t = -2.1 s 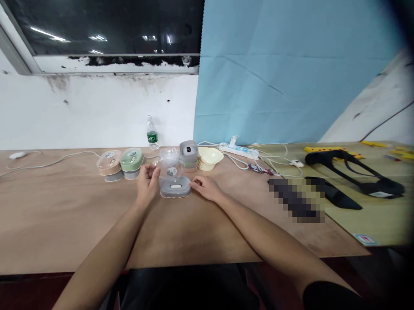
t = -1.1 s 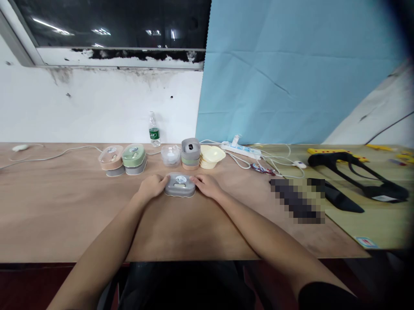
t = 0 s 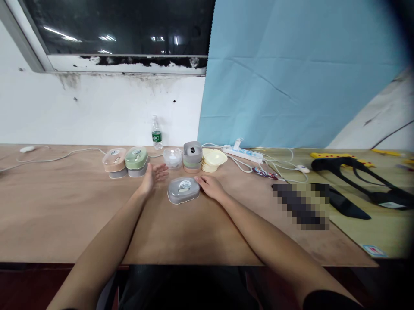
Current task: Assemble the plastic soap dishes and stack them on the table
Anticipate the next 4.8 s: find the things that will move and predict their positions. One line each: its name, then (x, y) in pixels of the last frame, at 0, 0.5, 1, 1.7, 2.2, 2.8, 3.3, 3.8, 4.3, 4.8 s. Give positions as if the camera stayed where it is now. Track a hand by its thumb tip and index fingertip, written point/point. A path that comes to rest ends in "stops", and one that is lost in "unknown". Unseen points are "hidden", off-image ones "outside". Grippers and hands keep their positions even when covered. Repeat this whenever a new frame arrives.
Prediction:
grey soap dish: (184, 192) (184, 192) (181, 185) (111, 157) stops
clear plastic lid: (184, 187) (184, 187) (182, 181) (111, 152) stops
cream soap dish tray: (215, 157) (215, 157) (215, 157) (215, 157) (215, 157) (215, 157) (215, 156) (196, 164) (182, 180) (180, 190)
left hand: (149, 163)/(167, 165) (148, 163)/(165, 163) (177, 198)/(180, 173) (123, 161)/(94, 156) (123, 161)/(95, 154) (118, 160)/(91, 158) (158, 171)/(150, 157) (173, 181)/(164, 160) (171, 177)/(172, 172) (177, 188)/(177, 182)
right hand: (196, 177)/(201, 187) (196, 177)/(201, 187) (199, 173)/(201, 185) (196, 177)/(200, 186) (196, 178)/(200, 186) (214, 167)/(215, 165) (212, 168)/(213, 167) (203, 179)/(207, 177) (195, 180)/(201, 186) (196, 175)/(197, 175)

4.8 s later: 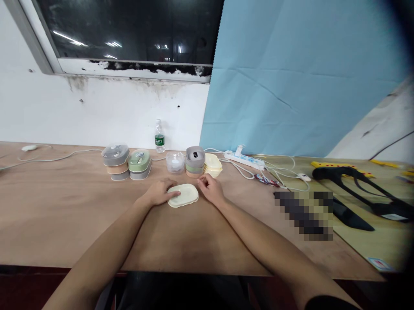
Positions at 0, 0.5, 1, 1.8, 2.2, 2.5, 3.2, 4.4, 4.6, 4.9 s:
grey slotted soap dish: (195, 154) (195, 154) (196, 154) (198, 154) (199, 153) (182, 173) (182, 187) (180, 192) stops
left hand: (179, 193)/(179, 186) (179, 193)/(180, 186) (179, 193)/(179, 186) (178, 193)/(179, 186) (178, 191)/(178, 180) (172, 182)/(162, 160) (172, 181)/(173, 184) (170, 167)/(171, 165) (170, 168)/(165, 169) (164, 170)/(163, 173)
right hand: (199, 180)/(199, 180) (198, 168)/(200, 159) (201, 168)/(200, 161) (201, 169)/(199, 167) (197, 172)/(204, 168) (191, 189)/(194, 180) (193, 179)/(199, 189) (189, 182)/(195, 191) (189, 181)/(195, 190) (195, 175)/(193, 177)

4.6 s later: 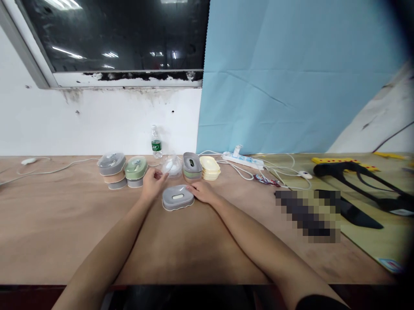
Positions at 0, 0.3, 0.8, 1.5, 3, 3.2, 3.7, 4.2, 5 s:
grey slotted soap dish: (177, 197) (177, 197) (177, 197) (178, 198) (168, 187) (146, 167) (137, 162) stops
clear plastic lid: (169, 166) (170, 172) (178, 183) (178, 192) (168, 181) (145, 162) (136, 158) stops
left hand: (167, 174)/(162, 175) (161, 176)/(160, 179) (170, 183)/(167, 177) (170, 188)/(168, 194) (165, 197)/(161, 174) (150, 178)/(134, 161) (144, 166)/(128, 158) (154, 166)/(144, 156) (182, 194)/(182, 192)
right hand: (187, 186)/(194, 194) (192, 179)/(191, 181) (192, 177)/(197, 186) (187, 183)/(195, 193) (190, 178)/(193, 190) (187, 181)/(192, 190) (186, 184)/(193, 191) (186, 186)/(191, 191) (213, 176)/(212, 176)

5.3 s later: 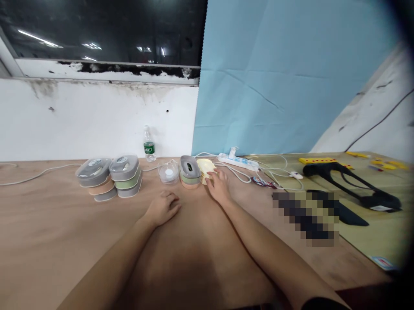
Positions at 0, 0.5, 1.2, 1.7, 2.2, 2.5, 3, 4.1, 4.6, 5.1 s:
cream soap dish tray: (206, 166) (213, 162) (182, 194) (180, 205) (182, 208) (182, 209) (182, 211) hidden hidden hidden
grey slotted soap dish: (189, 167) (189, 167) (189, 167) (189, 167) (191, 169) (192, 170) (180, 191) (181, 206) stops
clear plastic lid: (168, 171) (168, 171) (168, 171) (168, 171) (168, 171) (168, 171) (168, 171) (168, 171) (162, 178) (162, 177)
left hand: (179, 206)/(179, 203) (174, 208)/(174, 196) (168, 195)/(163, 191) (170, 202)/(168, 203) (171, 205)/(172, 200) (171, 205)/(173, 201) (169, 198)/(163, 180) (168, 189)/(165, 174) (162, 189)/(161, 184) (159, 187)/(157, 183)
right hand: (208, 179)/(208, 174) (215, 182)/(214, 179) (198, 191)/(194, 191) (199, 186)/(200, 189) (197, 185)/(195, 181) (198, 186)/(199, 181) (197, 194)/(196, 184) (193, 197)/(200, 205) (193, 196)/(200, 204) (194, 191)/(196, 194)

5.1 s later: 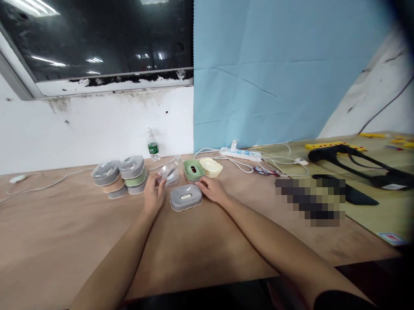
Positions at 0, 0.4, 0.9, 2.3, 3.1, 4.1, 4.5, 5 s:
grey slotted soap dish: (186, 197) (186, 197) (186, 198) (184, 199) (151, 173) (156, 179) (158, 182) (154, 183)
clear plastic lid: (166, 172) (178, 181) (185, 192) (184, 194) (150, 168) (155, 175) (158, 177) (153, 179)
left hand: (163, 180)/(162, 177) (172, 188)/(171, 182) (177, 193)/(174, 186) (181, 216)/(178, 186) (158, 183)/(137, 167) unknown
right hand: (197, 183)/(199, 186) (197, 184)/(197, 185) (195, 185)/(202, 194) (194, 186)/(201, 195) (195, 186)/(197, 192) stops

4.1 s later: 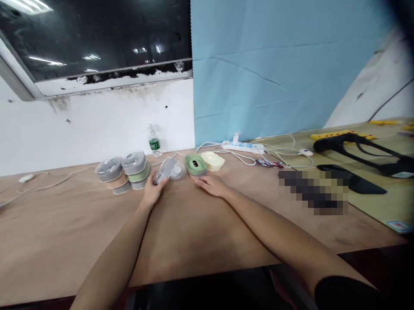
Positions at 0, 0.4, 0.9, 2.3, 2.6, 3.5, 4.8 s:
cream soap dish tray: (213, 159) (213, 159) (213, 159) (213, 159) (213, 159) (213, 159) (200, 156)
right hand: (195, 182)/(200, 187) (195, 182)/(200, 188) (195, 182)/(199, 187) (197, 178)/(204, 185) (198, 178)/(204, 184) (200, 176)/(204, 183) (212, 169)/(209, 166)

